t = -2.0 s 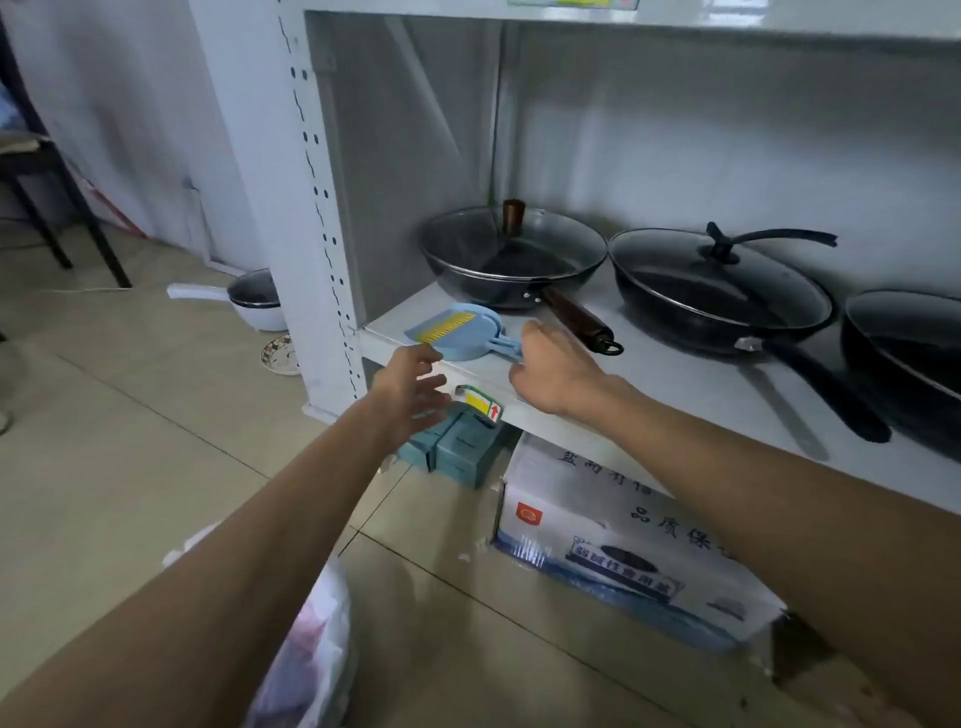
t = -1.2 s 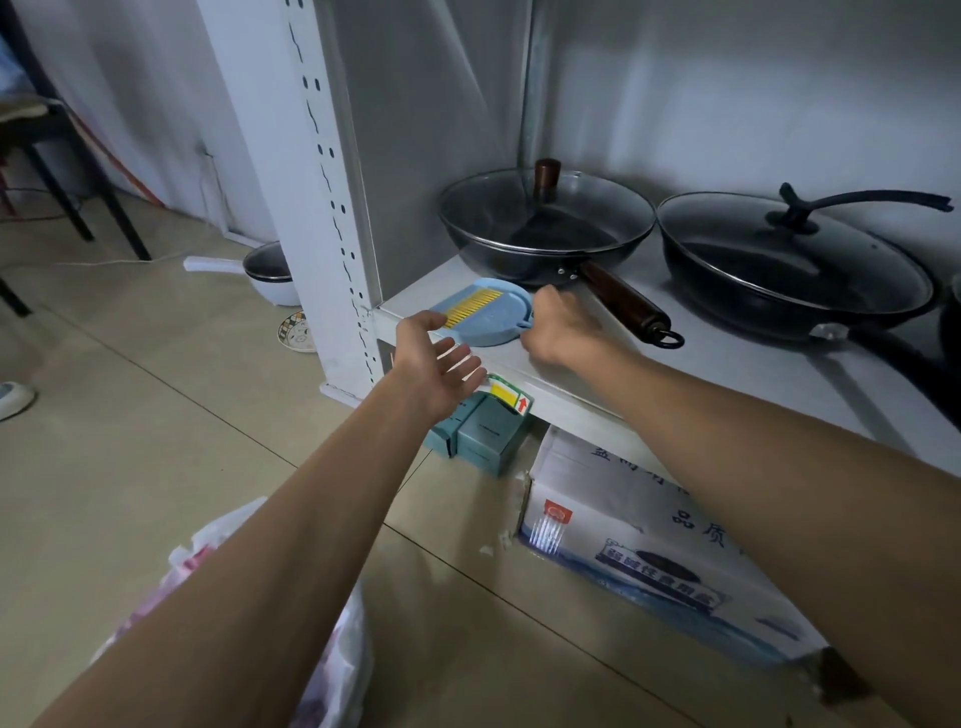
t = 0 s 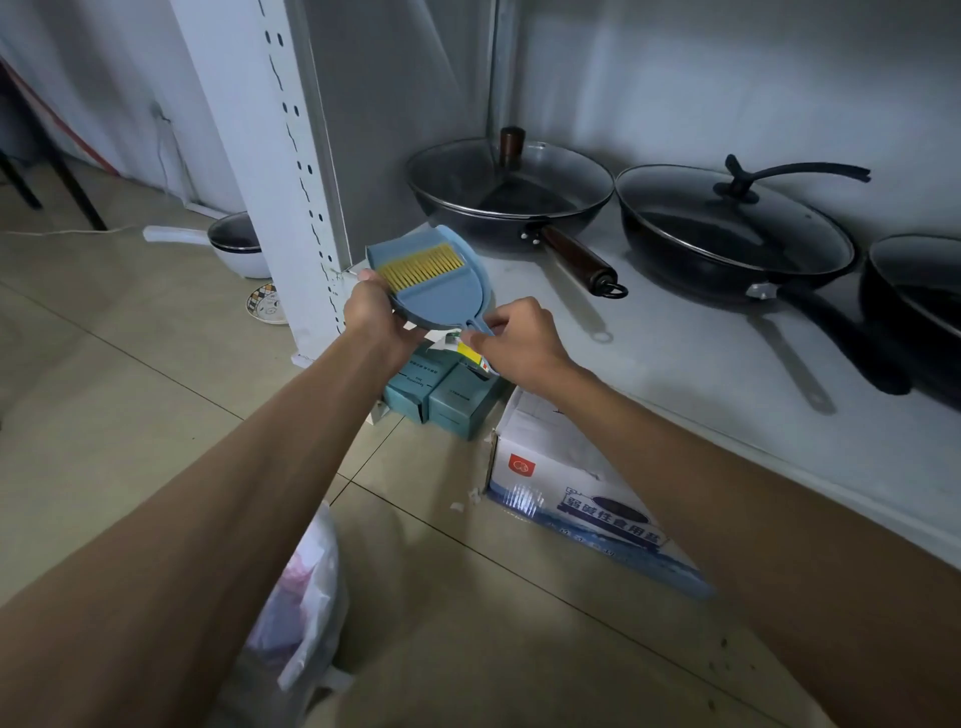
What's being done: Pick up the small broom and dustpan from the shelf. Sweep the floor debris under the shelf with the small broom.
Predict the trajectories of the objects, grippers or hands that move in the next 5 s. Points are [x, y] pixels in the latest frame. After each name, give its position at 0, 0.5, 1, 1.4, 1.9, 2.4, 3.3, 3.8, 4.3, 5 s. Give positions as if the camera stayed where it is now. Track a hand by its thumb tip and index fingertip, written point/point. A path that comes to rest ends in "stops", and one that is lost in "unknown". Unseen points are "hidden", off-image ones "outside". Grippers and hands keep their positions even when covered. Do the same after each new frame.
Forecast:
small blue hand broom with yellow bristles: [435, 285] [434, 267] [439, 277] [466, 273] [479, 344] [496, 398] [515, 492] [529, 529] [501, 564] [489, 523]
small blue dustpan: [431, 279] [429, 259] [433, 269] [414, 281] [397, 279] [431, 285] [441, 281] stops
left hand: [384, 281]/[406, 278] [375, 264]/[404, 254] [386, 276]/[411, 269] [370, 271]/[397, 277] [360, 277]/[371, 274] [388, 299]/[401, 285] [381, 296]/[385, 290] [403, 312]/[397, 321] [445, 458]/[436, 432] [420, 368]/[408, 317]
right hand: [462, 331]/[481, 341] [474, 321]/[483, 332] [500, 332]/[503, 338] [515, 334]/[525, 338] [544, 405]/[543, 412] [583, 454]/[584, 471] [592, 522]/[604, 533] [593, 537]/[591, 542] [543, 569]/[542, 575] [522, 522]/[520, 543]

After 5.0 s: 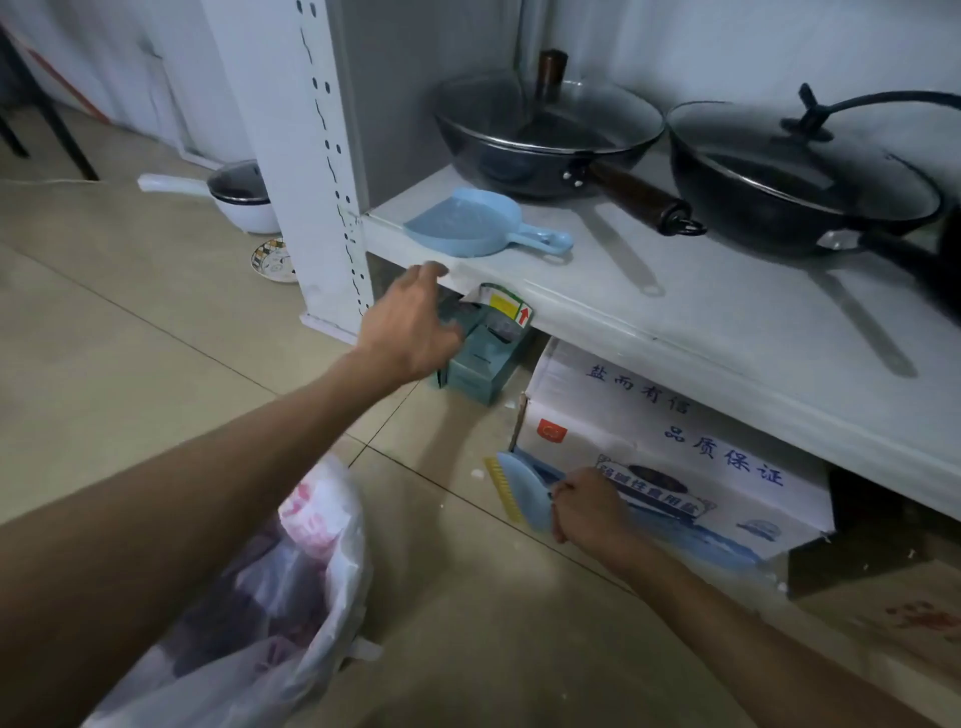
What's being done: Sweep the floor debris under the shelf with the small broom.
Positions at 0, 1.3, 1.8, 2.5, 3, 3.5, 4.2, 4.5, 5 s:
small blue hand broom with yellow bristles: [522, 491] [501, 439] [461, 428] [489, 392] [506, 391] [507, 391] [498, 437] [485, 463] [484, 464]
left hand: [454, 320]/[440, 264] [542, 297]/[554, 266] [543, 296]/[553, 265] [546, 293]/[555, 259] stops
right hand: [558, 491]/[555, 512] [521, 448]/[523, 473] [465, 441]/[472, 419] [493, 353]/[501, 358] [507, 352]/[511, 331] [505, 360]/[508, 341] [490, 395]/[485, 391] [490, 430]/[487, 410] [482, 400]/[482, 382]

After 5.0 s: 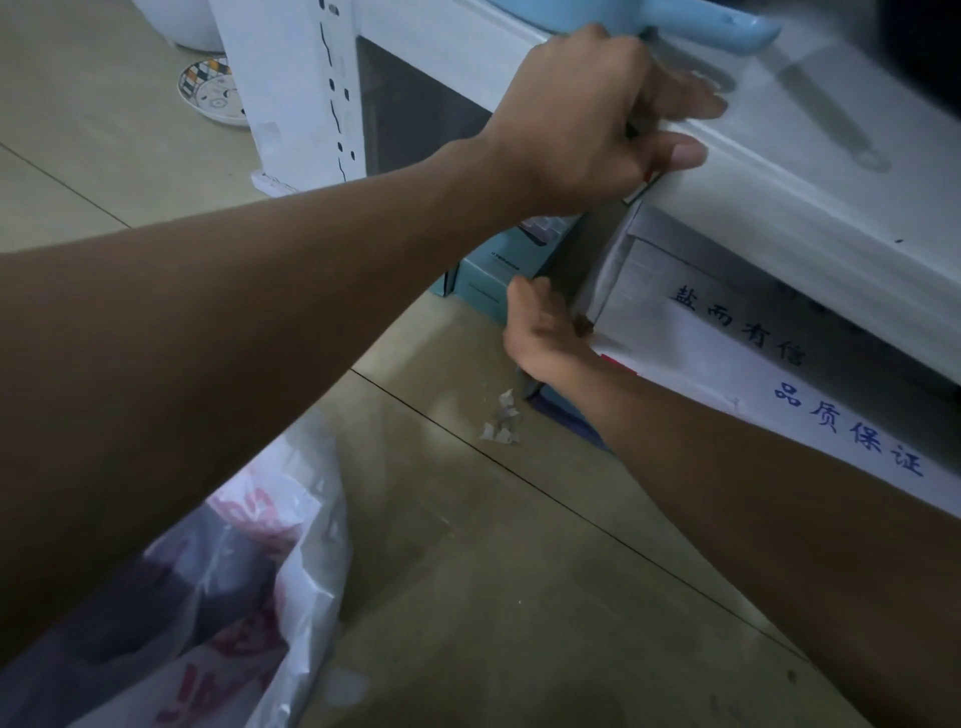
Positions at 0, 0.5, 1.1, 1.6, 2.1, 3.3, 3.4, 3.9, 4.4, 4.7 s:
small blue hand broom with yellow bristles: [513, 409] [513, 411] [443, 435] [548, 483] [595, 500] [649, 555] [639, 550] [605, 552] [678, 579] [738, 602]
left hand: [730, 136]/[719, 89] [736, 142]/[723, 89] [715, 138]/[699, 102] [702, 142]/[705, 95] [697, 153]/[709, 96] [919, 299]/outside outside outside outside outside
right hand: [518, 319]/[518, 294] [531, 424]/[529, 396] [487, 443]/[480, 451] [600, 496]/[594, 520] [653, 522]/[644, 540] [698, 560]/[713, 568] [685, 550]/[702, 557] [640, 558]/[649, 550] [719, 588]/[725, 580] [766, 604]/[822, 617]

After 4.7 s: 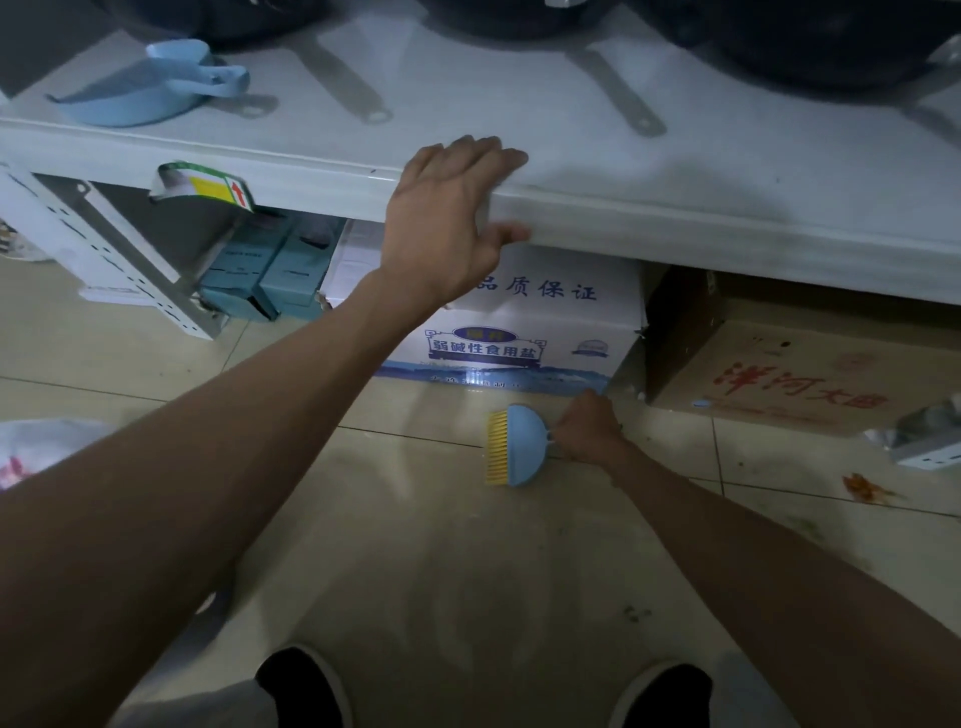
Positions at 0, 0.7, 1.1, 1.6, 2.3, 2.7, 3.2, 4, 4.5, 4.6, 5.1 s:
small blue hand broom with yellow bristles: [520, 444] [584, 428] [638, 414] [655, 366] [643, 354] [636, 349] [634, 393] [640, 355] [638, 402] [642, 412] [646, 356]
left hand: [527, 221]/[516, 149] [548, 237]/[535, 151] [671, 250]/[660, 153] [765, 241]/[749, 139] [755, 235]/[740, 136] [753, 236]/[735, 150] [756, 241]/[743, 142] stops
right hand: [548, 437]/[568, 427] [617, 423]/[621, 428] [654, 416]/[651, 374] [668, 345]/[674, 334] [648, 328]/[658, 318] [632, 361]/[643, 355] [654, 419]/[661, 408] [656, 364]/[658, 350] [663, 429]/[662, 421] [668, 434]/[671, 416] [646, 381]/[652, 368]

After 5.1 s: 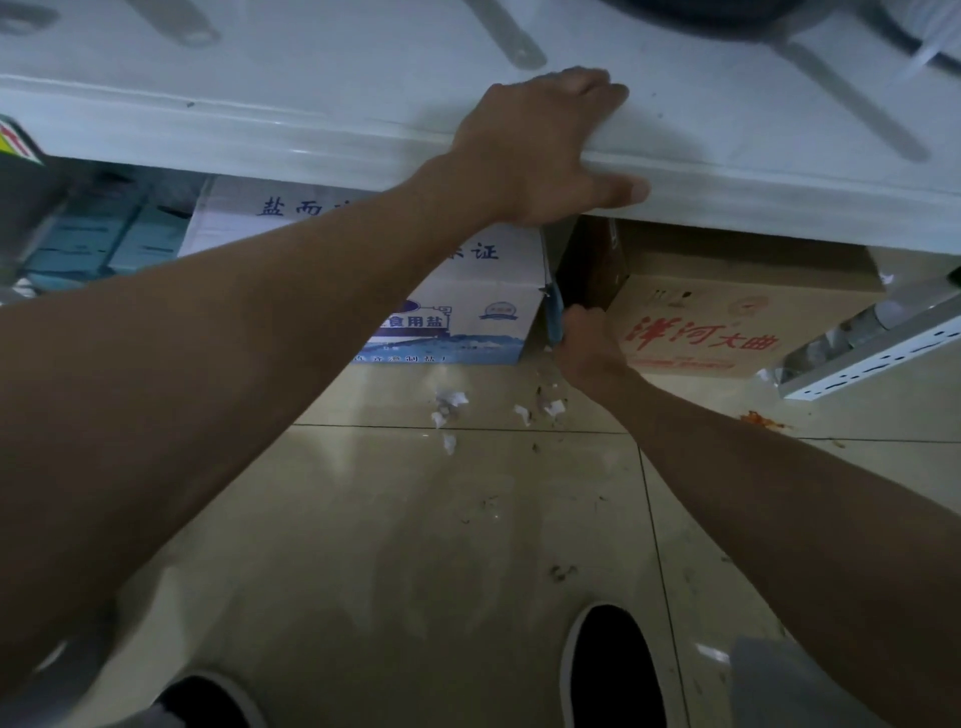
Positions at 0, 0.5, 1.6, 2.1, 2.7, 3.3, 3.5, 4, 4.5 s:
small blue hand broom with yellow bristles: [554, 315] [572, 363] [548, 315] [565, 350] [549, 359] [619, 376] [627, 373] [568, 411] [525, 374]
right hand: [556, 341]/[561, 328] [592, 397]/[597, 376] [546, 333]/[551, 333] [564, 397]/[567, 391] [552, 402]/[565, 383] [636, 425]/[628, 417] [647, 420]/[632, 409] [533, 438]/[518, 411] [547, 363]/[556, 351]

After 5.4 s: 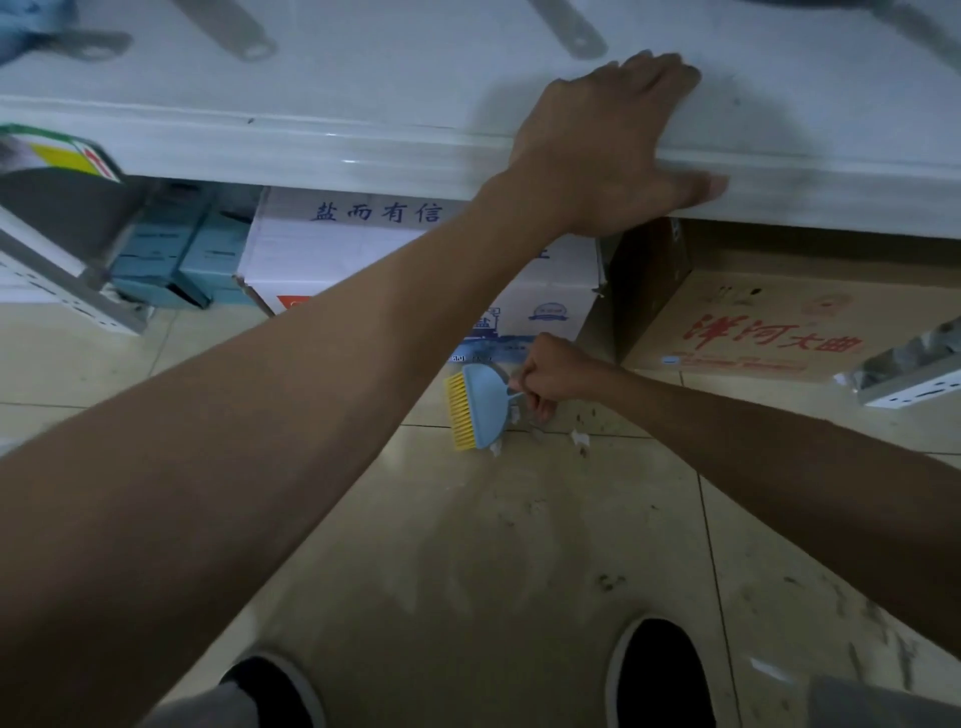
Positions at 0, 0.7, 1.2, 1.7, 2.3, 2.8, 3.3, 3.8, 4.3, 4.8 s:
small blue hand broom with yellow bristles: [479, 405] [513, 421] [599, 423] [531, 415] [610, 422] [597, 430] [669, 413] [715, 404] [859, 407] [940, 391]
left hand: [719, 166]/[694, 46] [723, 174]/[695, 56] [727, 174]/[698, 54] [724, 173]/[698, 52] [727, 176]/[698, 56] [732, 172]/[707, 57] [733, 171]/[702, 60] [735, 177]/[707, 59] outside outside
right hand: [511, 384]/[527, 403] [545, 421]/[559, 407] [632, 421]/[648, 396] [562, 401]/[574, 397] [644, 422]/[657, 409] [629, 421]/[642, 423] [701, 419]/[722, 430] [759, 400]/[763, 411] [919, 394]/[918, 396] outside

